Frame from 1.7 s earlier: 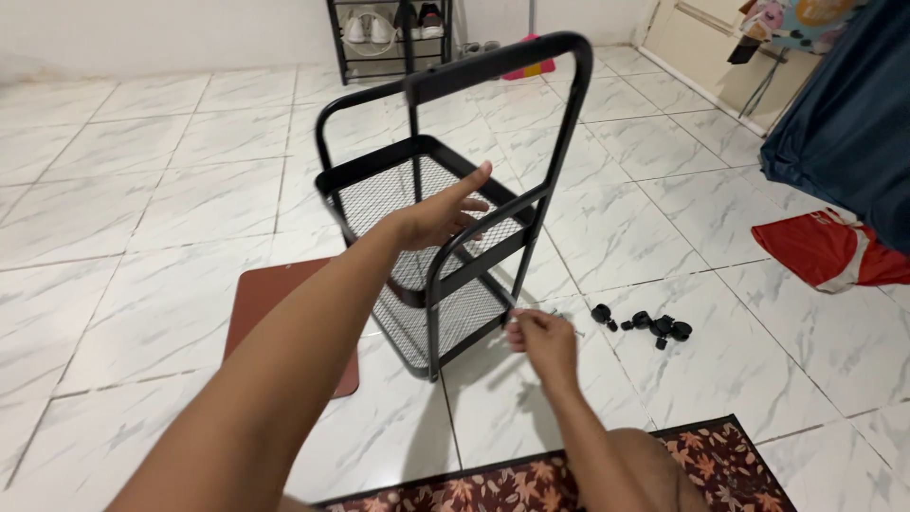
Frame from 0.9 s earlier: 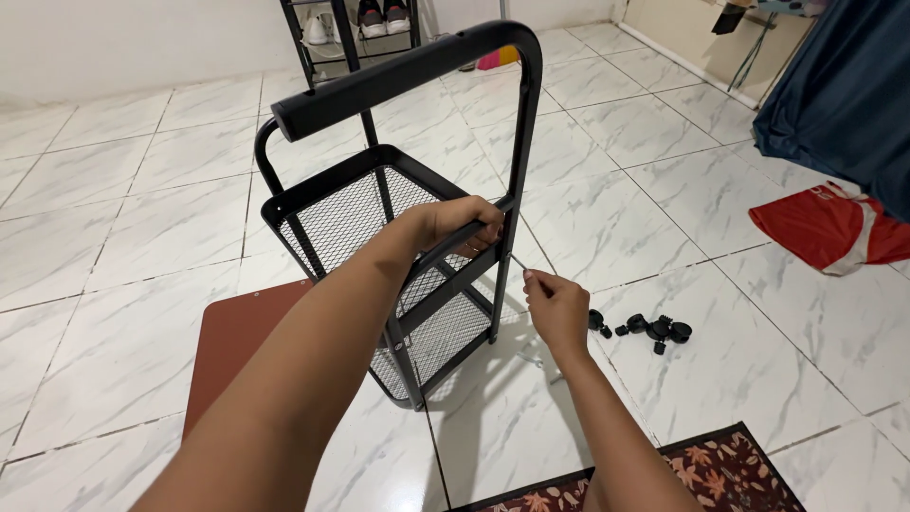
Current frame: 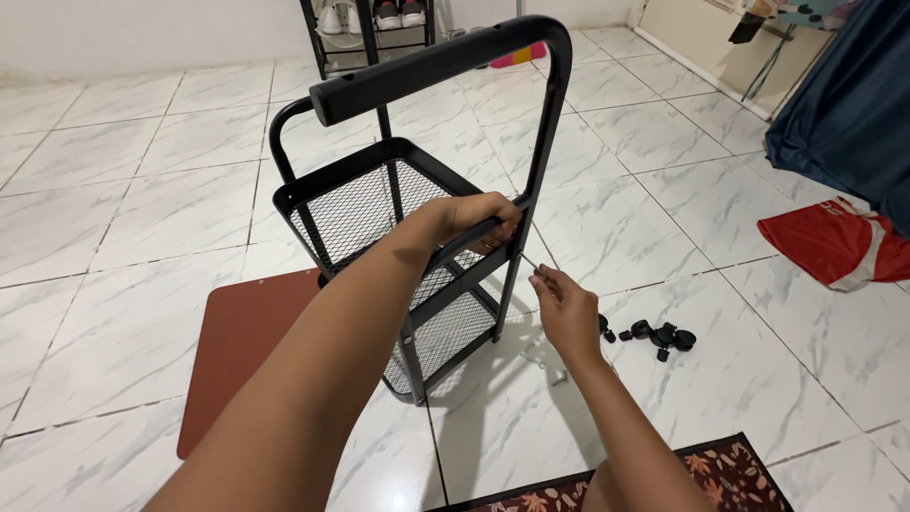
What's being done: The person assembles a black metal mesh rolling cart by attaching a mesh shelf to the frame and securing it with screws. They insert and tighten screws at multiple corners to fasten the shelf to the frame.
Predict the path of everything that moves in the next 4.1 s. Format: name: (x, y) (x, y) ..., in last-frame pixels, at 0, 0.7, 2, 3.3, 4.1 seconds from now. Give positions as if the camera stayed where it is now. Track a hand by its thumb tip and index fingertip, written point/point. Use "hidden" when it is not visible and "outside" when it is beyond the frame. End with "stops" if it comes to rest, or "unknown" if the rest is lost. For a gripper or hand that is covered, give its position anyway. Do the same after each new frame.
black metal mesh cart: (405, 245) (408, 244) (401, 264) (406, 238) (388, 233)
thin silver hex key: (532, 263) (535, 265) (530, 273) (498, 348) (498, 232)
left hand: (509, 230)/(494, 227) (511, 230)/(494, 230) (398, 238)/(392, 235) (297, 196)/(288, 182) (272, 135)/(273, 143)
right hand: (534, 278)/(542, 268) (547, 262)/(542, 270) (534, 282)/(522, 308) (499, 353)/(501, 355) (436, 254)/(452, 240)

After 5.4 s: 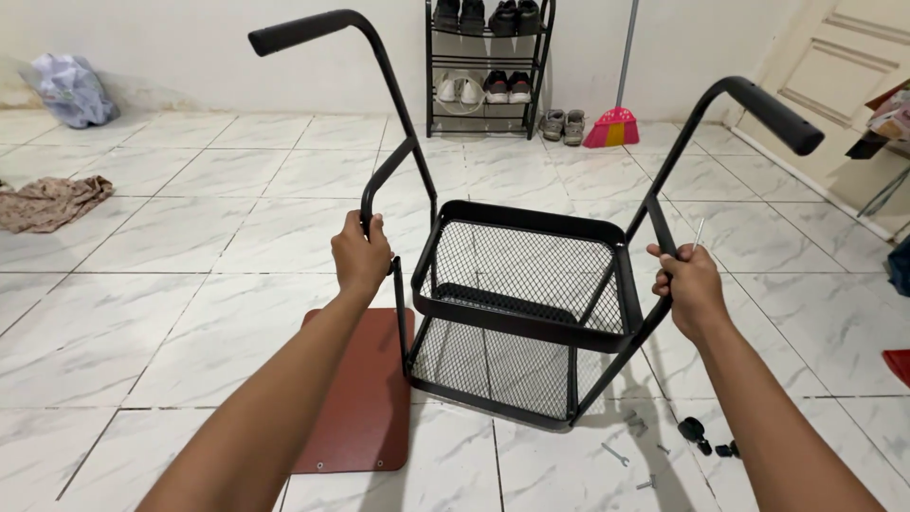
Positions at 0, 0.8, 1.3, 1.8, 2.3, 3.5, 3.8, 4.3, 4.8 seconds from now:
thin silver hex key: (698, 235) (695, 235) (695, 235) (694, 235) (692, 236) (467, 201) (427, 195) stops
left hand: (379, 216)/(375, 224) (386, 211)/(381, 219) (384, 212)/(380, 220) (389, 211)/(384, 219) (401, 223)/(394, 232) (414, 203)/(375, 213) (423, 215)/(402, 210) (418, 224)/(394, 211) (412, 189)/(411, 206)

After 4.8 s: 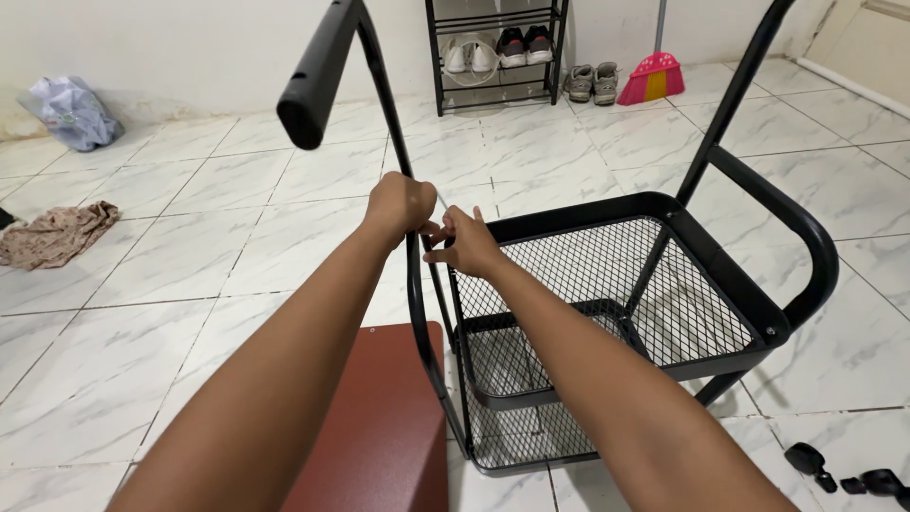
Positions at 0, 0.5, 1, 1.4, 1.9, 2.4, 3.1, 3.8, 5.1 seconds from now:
black metal mesh cart: (586, 296) (581, 298) (576, 309) (578, 333) (598, 388) (654, 427) (606, 419) (594, 404) (606, 379)
thin silver hex key: (442, 202) (498, 188) (582, 296) (672, 412) (705, 451) (874, 426) (855, 446) (833, 459) (781, 455)
left hand: (422, 192)/(423, 214) (423, 189)/(422, 191) (409, 217)/(397, 221) (411, 282)/(393, 289) (421, 313)/(393, 322) (565, 465)/(494, 404) outside/(474, 429) outside/(494, 449) (762, 499)/(710, 461)
right hand: (425, 260)/(448, 235) (472, 243)/(501, 228) (644, 444)/(684, 440) (600, 476)/(658, 444) outside/(678, 476) outside/(838, 475) (746, 508)/(820, 481) (728, 497)/(807, 488) (722, 470)/(747, 490)

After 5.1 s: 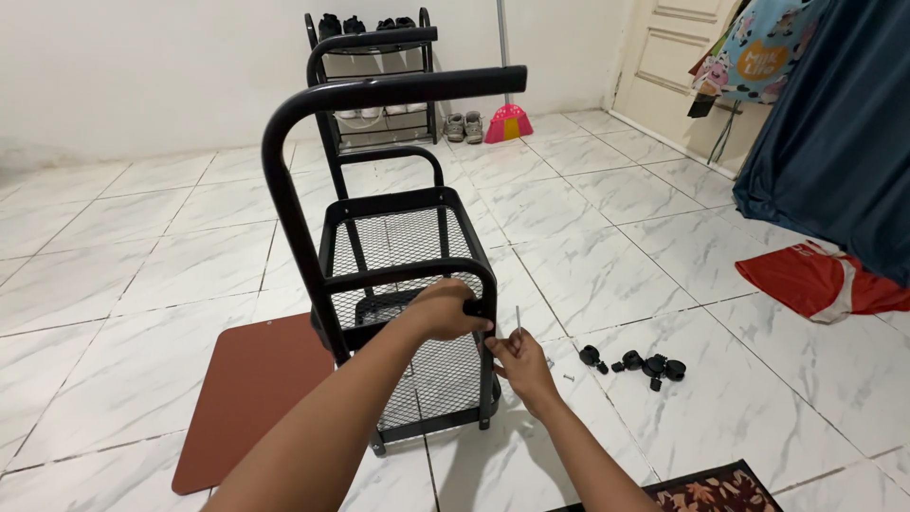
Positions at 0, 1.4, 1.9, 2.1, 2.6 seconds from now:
thin silver hex key: (518, 320) (525, 334) (571, 415) (567, 403) (533, 399)
right hand: (490, 339)/(506, 348) (516, 348)/(516, 364) (586, 422)/(585, 427) (576, 410)/(573, 409) (525, 424)/(514, 408)

